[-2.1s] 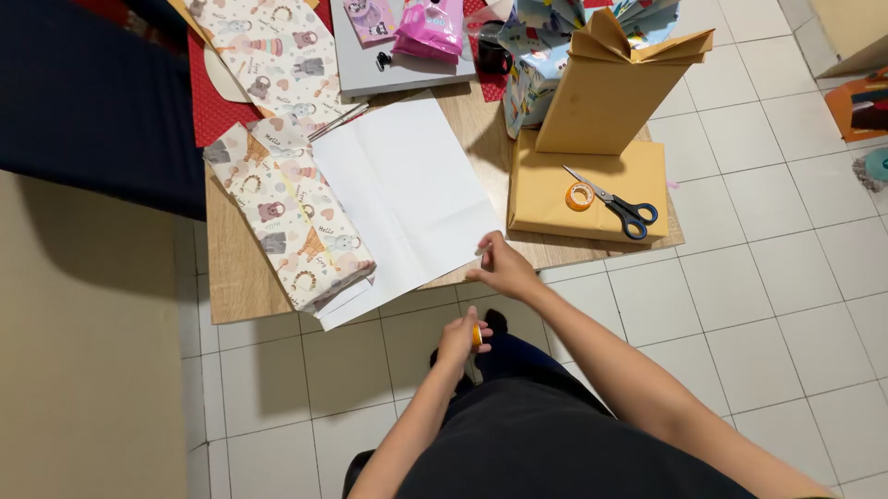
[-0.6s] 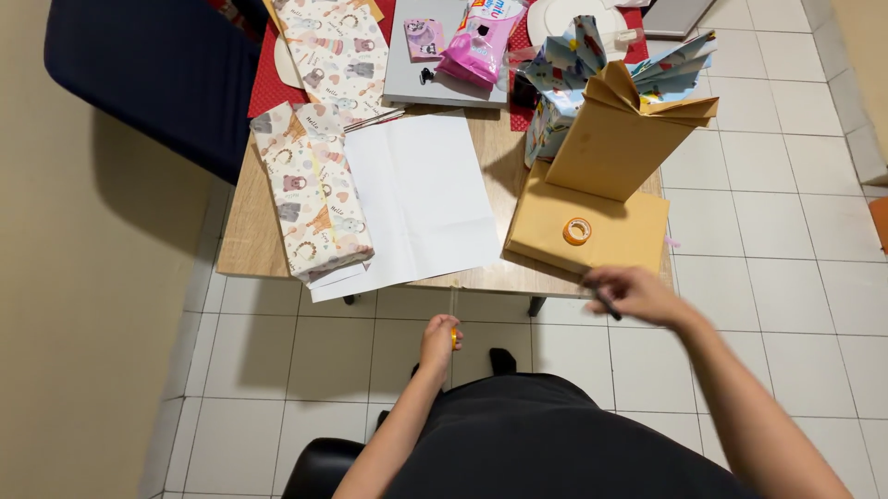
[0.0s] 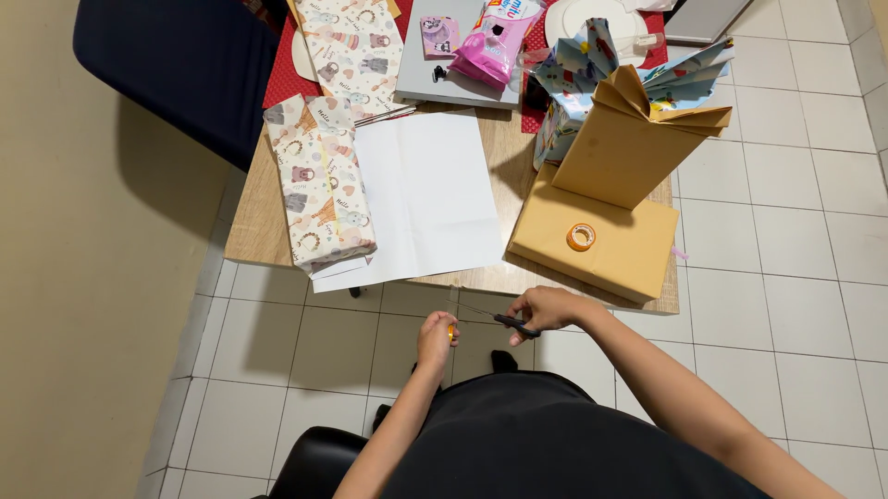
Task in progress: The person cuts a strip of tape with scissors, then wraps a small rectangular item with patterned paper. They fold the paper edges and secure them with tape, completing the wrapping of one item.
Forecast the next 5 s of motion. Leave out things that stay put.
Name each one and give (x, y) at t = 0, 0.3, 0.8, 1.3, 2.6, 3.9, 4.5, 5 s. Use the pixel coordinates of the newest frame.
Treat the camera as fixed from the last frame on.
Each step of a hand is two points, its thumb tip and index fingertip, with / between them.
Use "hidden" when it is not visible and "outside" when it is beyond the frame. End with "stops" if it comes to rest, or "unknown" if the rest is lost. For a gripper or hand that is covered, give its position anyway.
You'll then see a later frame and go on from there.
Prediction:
black-handled scissors: (504, 320) (516, 327) (503, 269) (477, 257) (496, 286) (531, 297) (524, 277) (476, 289)
yellow-orange tape roll: (451, 334) (454, 342) (477, 320) (473, 312) (466, 337) (472, 345) (469, 321) (462, 329)
left hand: (448, 317)/(454, 322) (453, 326)/(457, 330) (477, 302)/(479, 299) (471, 292)/(474, 294) (465, 308)/(477, 328) (472, 326)/(481, 335) (470, 302)/(478, 312) (462, 307)/(471, 313)
right hand: (514, 348)/(511, 323) (529, 360)/(528, 333) (499, 297)/(514, 280) (474, 285)/(492, 267) (495, 316)/(516, 297) (528, 332)/(547, 307) (517, 306)/(534, 292) (496, 313)/(485, 280)

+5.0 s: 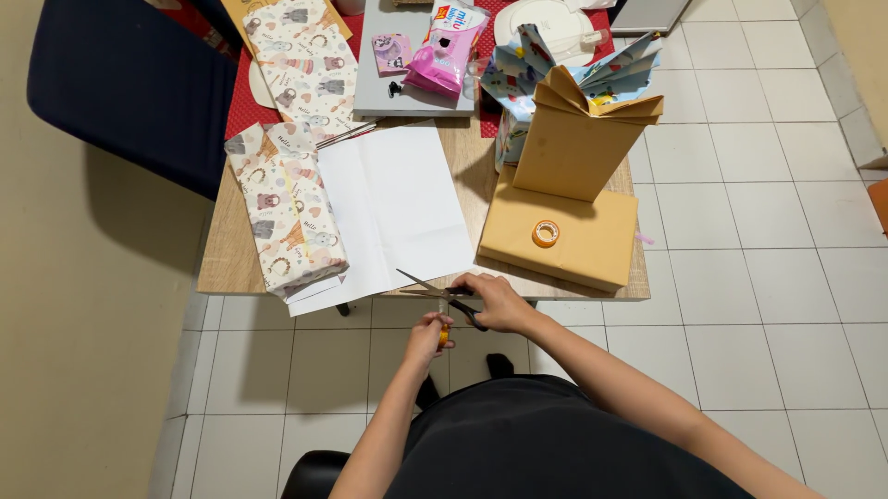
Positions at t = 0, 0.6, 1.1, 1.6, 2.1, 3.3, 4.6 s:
black-handled scissors: (447, 297) (436, 303) (438, 302) (502, 324) (481, 322) (463, 266) (458, 275)
yellow-orange tape roll: (443, 337) (442, 336) (445, 348) (439, 347) (436, 347) (462, 312) (459, 322)
left hand: (440, 316)/(450, 320) (441, 316)/(450, 324) (441, 325)/(453, 341) (439, 326)/(440, 329) (437, 325)/(439, 331) (477, 310)/(468, 301) (466, 320)/(464, 312)
right hand: (468, 318)/(456, 286) (462, 322)/(444, 292) (464, 320)/(443, 292) (517, 350)/(521, 328) (495, 346)/(500, 325) (467, 292)/(469, 274) (461, 305)/(462, 284)

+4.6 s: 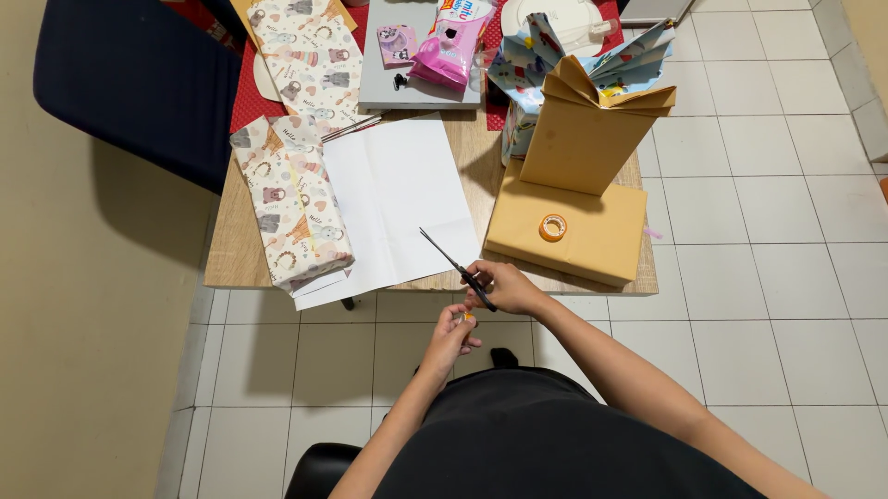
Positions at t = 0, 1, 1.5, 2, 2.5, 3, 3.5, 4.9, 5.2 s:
black-handled scissors: (463, 273) (450, 264) (446, 257) (443, 256) (451, 271) (520, 320) (508, 326) (482, 293) (472, 294)
yellow-orange tape roll: (465, 320) (463, 328) (462, 329) (463, 341) (463, 338) (462, 342) (460, 341) (478, 338) (471, 333)
left hand: (471, 319)/(470, 310) (458, 306)/(470, 326) (458, 305)/(469, 320) (458, 318)/(467, 344) (455, 318)/(469, 327) (457, 321)/(471, 331) (456, 323)/(467, 328) (493, 341)/(493, 326) (480, 324)/(477, 336)
right hand: (466, 304)/(467, 282) (461, 284)/(462, 266) (458, 279)/(463, 259) (454, 284)/(463, 261) (460, 298)/(470, 274) (535, 351)/(540, 328) (525, 355)/(528, 333) (483, 326)/(484, 304) (482, 314)/(484, 296)

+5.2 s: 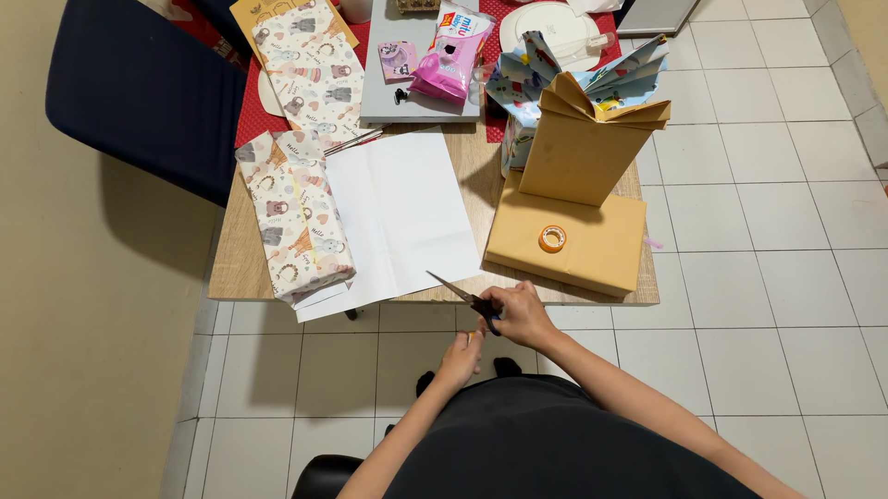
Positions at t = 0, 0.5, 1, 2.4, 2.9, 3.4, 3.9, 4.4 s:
black-handled scissors: (472, 301) (453, 279) (447, 282) (447, 275) (499, 295) (541, 334) (519, 331) (531, 326)
yellow-orange tape roll: (472, 340) (477, 335) (475, 337) (472, 348) (474, 347) (469, 349) (472, 349) (480, 358)
right hand: (482, 320)/(484, 303) (472, 291)/(472, 278) (473, 292)/(466, 279) (468, 285)/(473, 273) (511, 328)/(519, 300) (558, 365)/(565, 342) (536, 362)/(544, 339) (542, 353)/(549, 334)

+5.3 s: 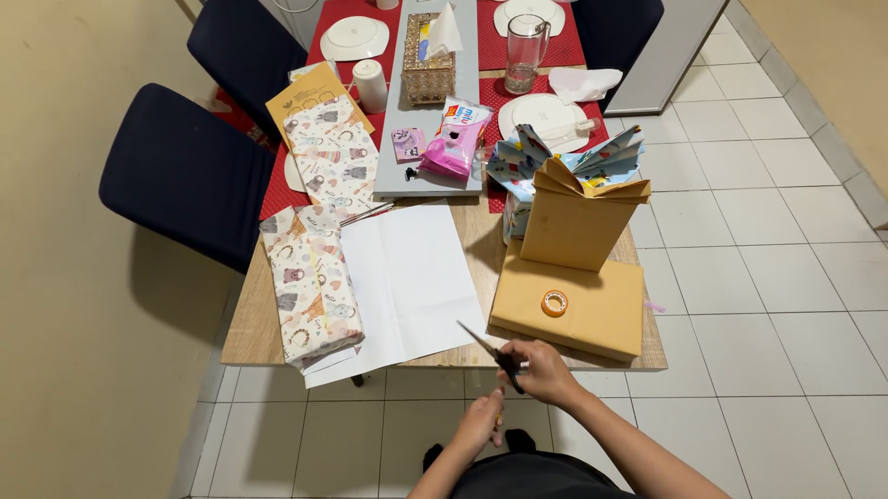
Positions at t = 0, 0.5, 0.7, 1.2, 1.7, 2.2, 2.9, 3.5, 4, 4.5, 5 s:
black-handled scissors: (498, 358) (467, 341) (466, 340) (462, 335) (488, 353) (552, 400) (553, 396) (546, 394) (517, 359) (503, 350) (481, 342)
yellow-orange tape roll: (497, 420) (491, 406) (489, 408) (491, 412) (492, 410) (488, 413) (487, 412) (489, 418) (511, 407) (503, 425) (503, 407)
left hand: (499, 388)/(503, 410) (487, 383)/(499, 415) (486, 387)/(499, 418) (489, 394)/(493, 395) (488, 391)/(499, 394) (484, 393)/(496, 401) (484, 394)/(496, 402) (490, 399)/(499, 407) (526, 409)/(525, 401) (506, 387)/(508, 425) (501, 393)/(506, 400)
right hand: (501, 378)/(503, 359) (486, 351)/(484, 338) (485, 352)/(483, 337) (488, 342)/(488, 336) (496, 375)/(509, 356) (570, 434)/(579, 412) (563, 425)/(573, 409) (561, 425)/(566, 407) (516, 394)/(517, 372) (510, 369)/(512, 353) (494, 356)/(491, 339)

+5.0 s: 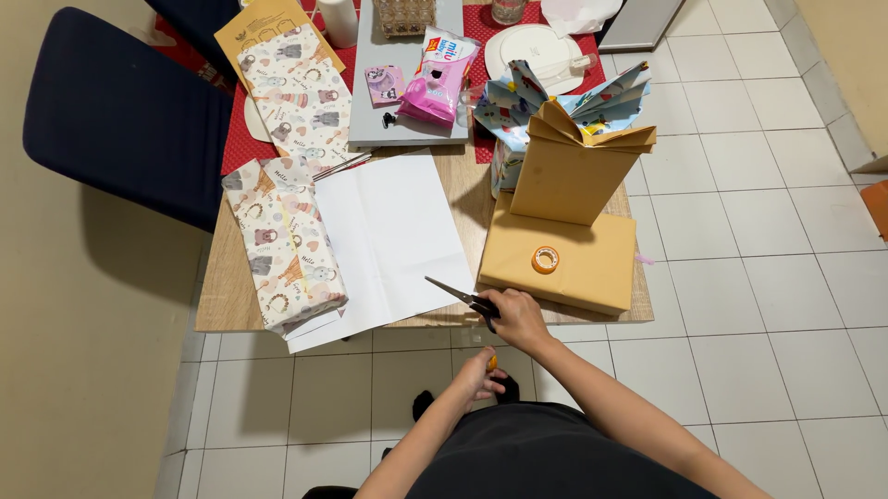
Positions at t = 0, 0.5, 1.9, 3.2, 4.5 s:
black-handled scissors: (470, 301) (470, 295) (468, 288) (538, 351) (521, 330)
yellow-orange tape roll: (491, 362) (490, 361) (487, 356) (485, 369) (498, 379)
left hand: (490, 349)/(495, 355) (487, 349)/(491, 348) (490, 347)/(491, 344) (482, 358)/(490, 350) (509, 358)/(501, 366)
right hand: (484, 315)/(481, 298) (488, 315)/(484, 294) (483, 312)/(490, 296) (554, 384)/(561, 359) (512, 347)/(522, 332)

